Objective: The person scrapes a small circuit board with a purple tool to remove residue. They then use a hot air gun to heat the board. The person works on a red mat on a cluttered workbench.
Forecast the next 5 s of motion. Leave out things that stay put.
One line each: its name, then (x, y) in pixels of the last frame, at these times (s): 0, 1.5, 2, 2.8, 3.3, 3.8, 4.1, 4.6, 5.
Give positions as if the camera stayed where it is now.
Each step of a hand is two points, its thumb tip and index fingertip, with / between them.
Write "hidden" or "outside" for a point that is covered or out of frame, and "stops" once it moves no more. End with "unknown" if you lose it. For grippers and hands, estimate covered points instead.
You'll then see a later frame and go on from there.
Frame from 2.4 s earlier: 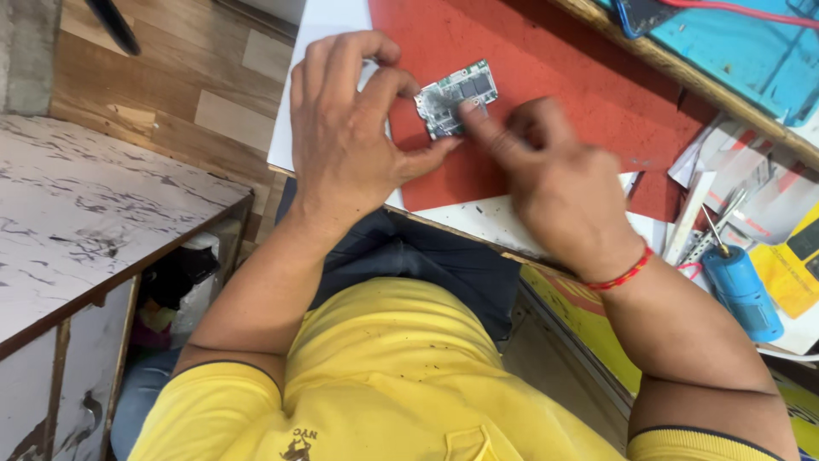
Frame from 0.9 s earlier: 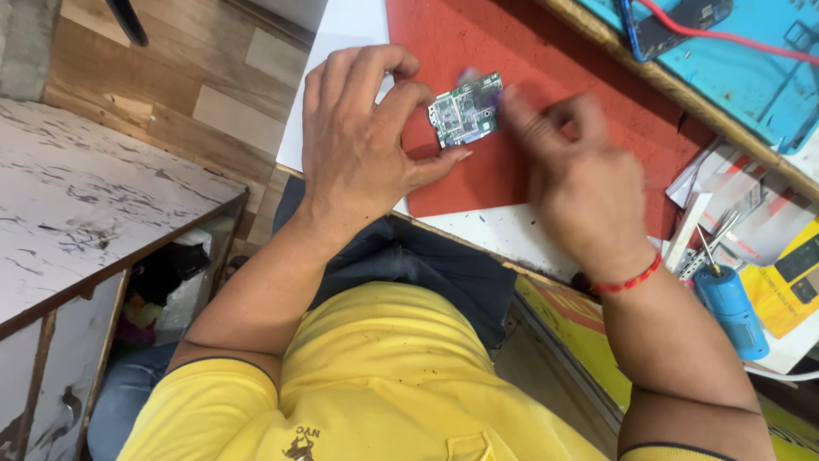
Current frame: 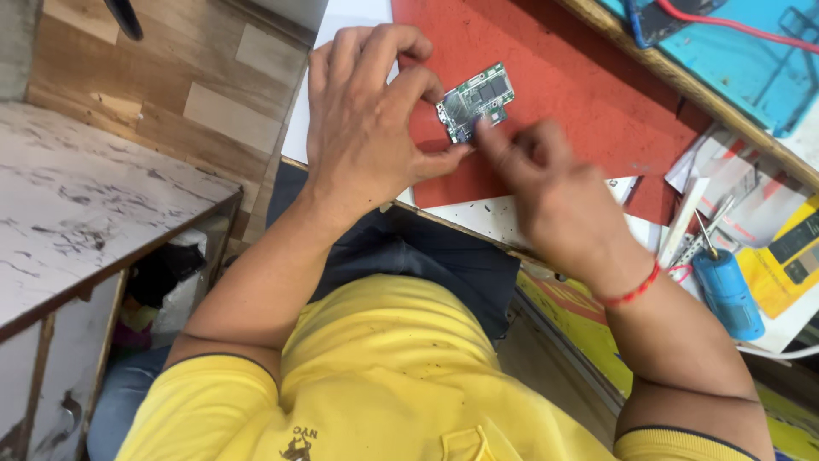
small green circuit board: (475, 101) (471, 107) (465, 112) (464, 98) (467, 98) (475, 99) (475, 102) (475, 126) (475, 98)
purple toothbrush: (471, 118) (510, 93) (482, 126) (491, 88) (468, 102) (508, 98) (483, 115) (472, 153) (493, 96)
left hand: (453, 154)/(430, 110) (455, 148)/(431, 103) (452, 151)/(430, 106) (447, 153)/(445, 131) (449, 164)/(447, 136) (457, 144)/(444, 83) (457, 147)/(444, 92) (462, 159)/(443, 61) (454, 149)/(441, 79)
right hand: (536, 187)/(495, 129) (536, 178)/(517, 112) (522, 175)/(500, 112) (523, 164)/(494, 103) (527, 167)/(499, 105) (531, 174)/(500, 120) (531, 178)/(500, 116) (508, 189)/(478, 130) (515, 177)/(490, 125)

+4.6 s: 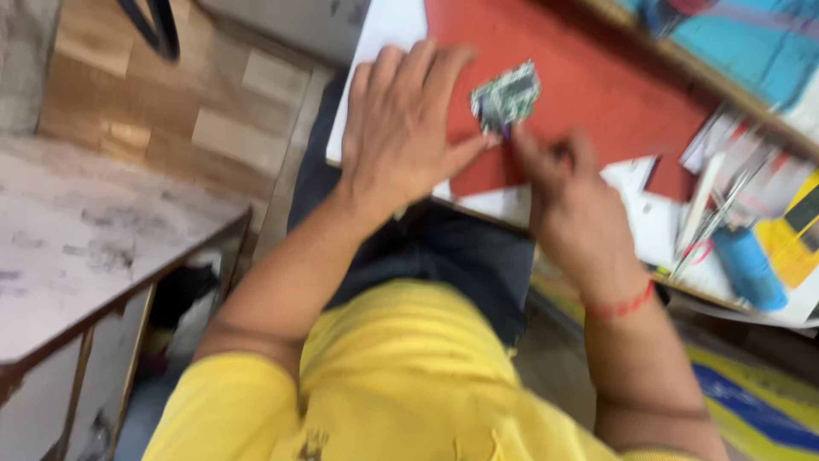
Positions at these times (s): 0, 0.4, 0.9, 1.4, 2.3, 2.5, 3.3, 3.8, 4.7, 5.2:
small green circuit board: (505, 99) (506, 71) (502, 76) (502, 81) (517, 81) (516, 88) (517, 83) (525, 69) (521, 76) (521, 65)
purple toothbrush: (503, 127) (520, 68) (531, 62) (514, 49) (539, 49) (526, 59) (513, 96) (524, 87) (499, 104) (504, 93)
left hand: (493, 134)/(471, 38) (486, 124)/(471, 55) (484, 125)/(468, 71) (486, 125)/(470, 74) (501, 122)/(480, 75) (505, 124)/(483, 74) (507, 123)/(482, 75) (495, 123)/(473, 78) (498, 123)/(478, 78) (495, 116)/(472, 67)
right hand: (540, 158)/(508, 104) (546, 146)/(519, 97) (559, 133)/(536, 79) (547, 132)/(524, 76) (557, 125)/(536, 68) (550, 132)/(525, 76) (565, 145)/(538, 86) (574, 132)/(549, 78) (583, 116)/(529, 80) (579, 112)/(538, 69)

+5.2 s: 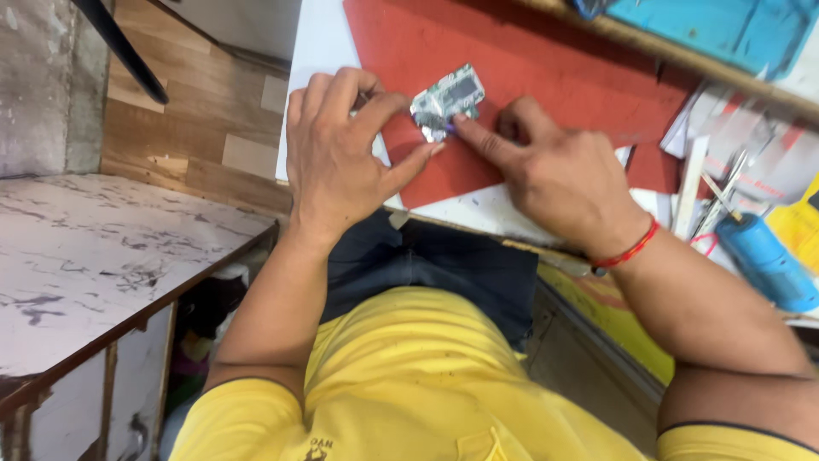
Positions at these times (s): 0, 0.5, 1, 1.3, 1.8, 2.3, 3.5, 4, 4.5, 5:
small green circuit board: (447, 101) (442, 105) (439, 104) (437, 114) (439, 107) (439, 107) (439, 107) (471, 91) (459, 100) (447, 110)
purple toothbrush: (445, 125) (442, 133) (429, 138) (457, 120) (457, 120) (446, 124) (434, 142) (512, 77) (482, 93) (468, 83)
left hand: (435, 149)/(404, 106) (432, 151)/(401, 109) (430, 151)/(400, 111) (436, 152)/(405, 105) (441, 259)/(433, 210) outside outside/(342, 452) (458, 124)/(424, 65) (449, 138)/(408, 105) outside/(453, 426)
right hand: (522, 140)/(474, 101) (525, 129)/(470, 100) (520, 144)/(465, 111) (517, 134)/(473, 103) (514, 138)/(469, 106) (508, 141)/(468, 110) (511, 149)/(463, 121) (550, 114)/(512, 82) (544, 134)/(493, 91) (526, 122)/(478, 87)

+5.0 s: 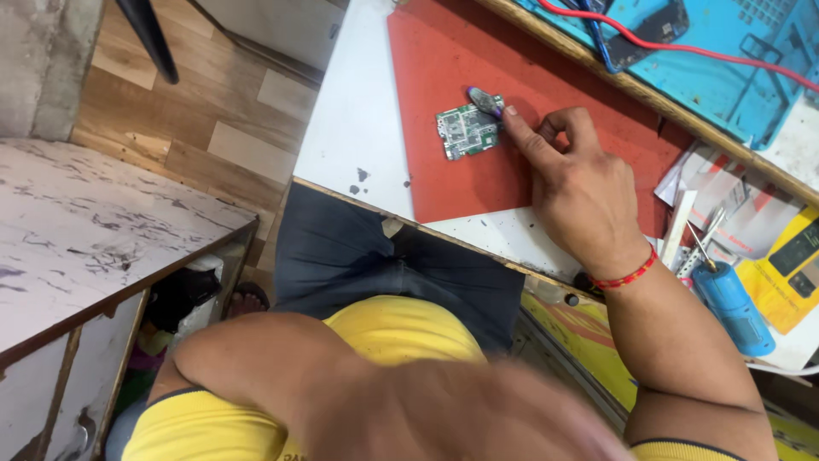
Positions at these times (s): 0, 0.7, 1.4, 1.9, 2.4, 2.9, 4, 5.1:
small green circuit board: (470, 128) (470, 128) (455, 155) (469, 156) (474, 137) (471, 148) (485, 142) hidden
purple toothbrush: (495, 110) (499, 118) (482, 127) (498, 133) (496, 117) (492, 127) (474, 163) (472, 150)
left hand: outside/(467, 451) (479, 292)/(508, 230) (449, 184)/(414, 141) (457, 190)/(433, 139) (459, 170)/(431, 122) (458, 180)/(429, 130) (467, 171)/(446, 119) unknown
right hand: (543, 157)/(505, 116) (535, 174)/(505, 125) (522, 182)/(491, 137) (540, 192)/(504, 139) (543, 177)/(507, 122) (545, 186)/(506, 129) (540, 198)/(484, 164) (507, 214)/(486, 163)

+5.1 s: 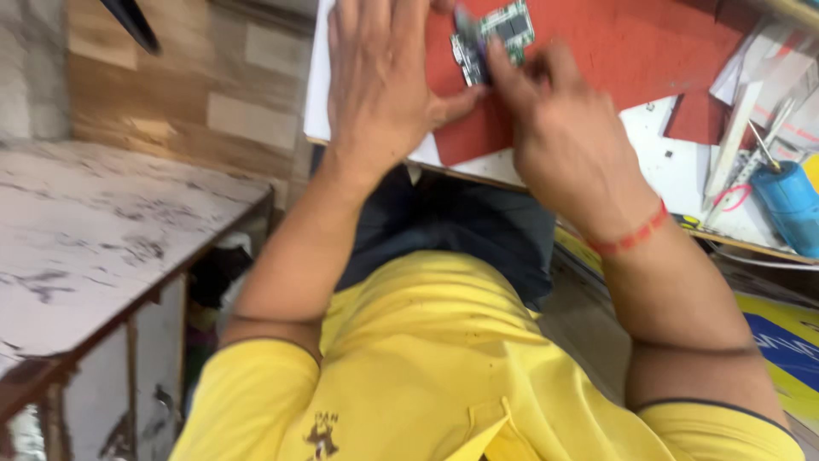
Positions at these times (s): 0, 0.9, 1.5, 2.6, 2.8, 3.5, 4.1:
purple toothbrush: (477, 41) (516, 20) (486, 63) (618, 32) (633, 30) stops
right hand: (531, 112)/(497, 53) (552, 110)/(515, 43) (547, 120)/(510, 58) (610, 51)/(643, 2) (582, 55)/outside (471, 114)/(475, 40) (529, 52)/outside

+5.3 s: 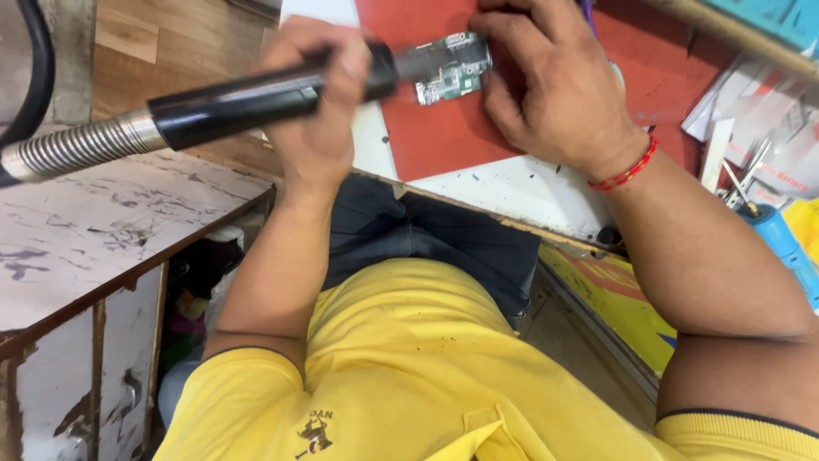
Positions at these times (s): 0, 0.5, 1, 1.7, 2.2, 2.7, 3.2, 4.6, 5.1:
small green circuit board: (453, 68) (449, 65) (452, 58) (451, 66) (453, 55) (461, 64) (462, 74) (447, 82) (425, 76)
black hot air gun with hose: (282, 93) (286, 87) (279, 86) (283, 91) (278, 79) (288, 88) (268, 120) (279, 110) (271, 86)
left hand: (358, 50)/(351, 31) (371, 51)/(360, 34) (370, 39)/(356, 24) (377, 48)/(364, 27) (362, 34)/(355, 27) (350, 35)/(353, 31) (320, 61)/(322, 50) (341, 67)/(343, 56) (344, 53)/(349, 46)
right hand: (498, 77)/(485, 30) (497, 71)/(490, 24) (499, 65)/(493, 25) (495, 79)/(492, 29) (497, 65)/(496, 17) (498, 76)/(492, 18) (500, 87)/(487, 31) (463, 72)/(461, 24) (468, 77)/(453, 36)

